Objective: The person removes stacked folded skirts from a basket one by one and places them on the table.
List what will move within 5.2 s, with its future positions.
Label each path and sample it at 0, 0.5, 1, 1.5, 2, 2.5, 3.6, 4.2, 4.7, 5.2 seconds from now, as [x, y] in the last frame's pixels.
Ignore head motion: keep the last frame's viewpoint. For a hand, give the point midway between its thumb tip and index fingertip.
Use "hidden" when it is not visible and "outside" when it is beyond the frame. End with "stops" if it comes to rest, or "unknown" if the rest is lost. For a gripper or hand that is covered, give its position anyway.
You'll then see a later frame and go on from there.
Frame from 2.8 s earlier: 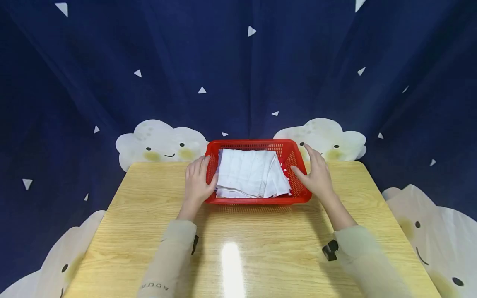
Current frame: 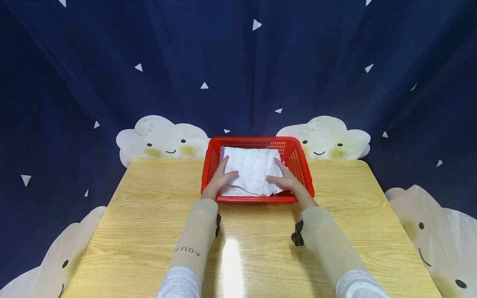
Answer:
white folded skirt: [251, 171] [251, 171] [251, 171] [252, 166] [244, 163] [225, 172] [170, 212] [157, 234] [157, 247] [159, 251]
left hand: [235, 163] [236, 164] [236, 164] [235, 156] [224, 153] [203, 161] [146, 203] [134, 225] [137, 237] [138, 241]
right hand: [273, 168] [271, 169] [272, 169] [274, 162] [268, 158] [252, 168] [199, 211] [184, 233] [185, 245] [187, 251]

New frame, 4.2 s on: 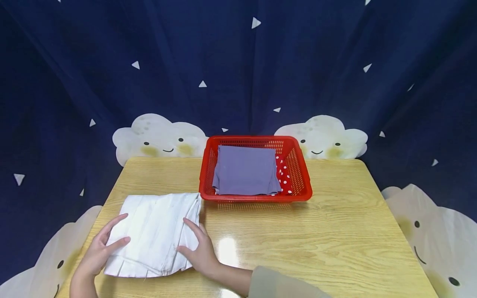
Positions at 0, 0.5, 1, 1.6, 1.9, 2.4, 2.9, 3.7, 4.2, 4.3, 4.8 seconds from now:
white folded skirt: [154, 234] [154, 247] [157, 251] stops
left hand: [131, 225] [134, 237] [136, 241] [137, 241] [136, 241] [137, 237] [154, 212] [206, 178] [222, 165] [223, 162] [229, 160]
right hand: [182, 232] [183, 244] [185, 251] [187, 251] [186, 250] [197, 250] [216, 213] [258, 170] [267, 162] stops

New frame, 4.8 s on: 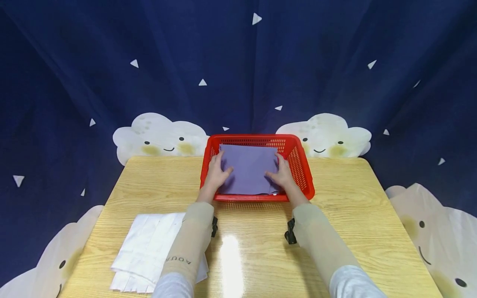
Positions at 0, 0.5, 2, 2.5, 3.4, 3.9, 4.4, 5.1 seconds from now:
left hand: [230, 159] [231, 161] [234, 164] [236, 167] [235, 165] [235, 161] [234, 159] [232, 172]
right hand: [272, 163] [272, 165] [266, 169] [265, 172] [267, 169] [269, 165] [270, 160] [272, 173]

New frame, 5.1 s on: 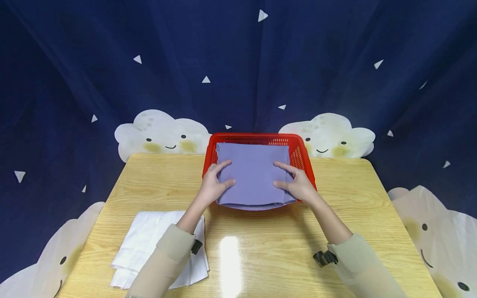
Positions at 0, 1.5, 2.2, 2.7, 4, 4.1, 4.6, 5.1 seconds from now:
purple folded skirt: [254, 175] [249, 221] [249, 235] [248, 244] stops
left hand: [235, 171] [230, 222] [229, 235] [228, 243] [231, 244] [230, 244] [226, 241] [224, 207]
right hand: [275, 173] [273, 222] [273, 233] [271, 242] [271, 244] [272, 244] [280, 239] [286, 202]

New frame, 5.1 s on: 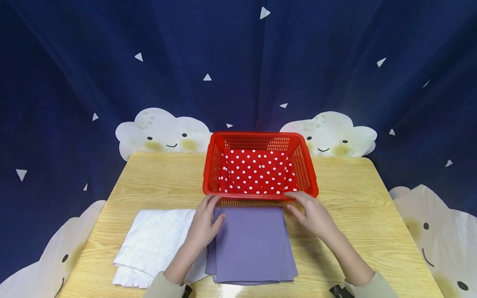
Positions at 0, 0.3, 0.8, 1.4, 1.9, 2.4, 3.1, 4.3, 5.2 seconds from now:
left hand: [225, 206] [229, 189] [233, 168] [236, 160] [237, 161] [236, 162] [236, 163] [240, 166] [240, 162]
right hand: [287, 200] [290, 186] [290, 167] [283, 161] [282, 163] [281, 164] [281, 166] [282, 165] [285, 162]

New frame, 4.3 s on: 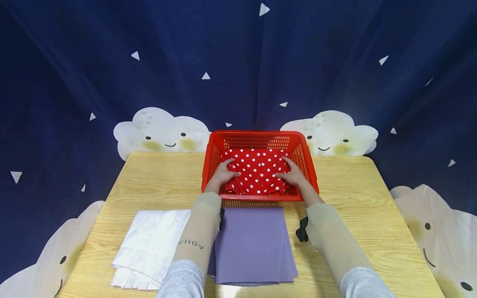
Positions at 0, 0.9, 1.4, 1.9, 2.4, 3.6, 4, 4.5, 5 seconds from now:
red polka-dot folded skirt: [257, 171] [258, 169] [264, 162] [275, 161] [296, 172] [339, 219] [349, 232] [354, 245] [351, 249]
left hand: [239, 166] [240, 162] [244, 154] [253, 153] [269, 164] [311, 210] [320, 225] [326, 239] [326, 241]
right hand: [282, 165] [285, 162] [292, 154] [306, 151] [330, 161] [378, 211] [388, 226] [391, 239] [388, 241]

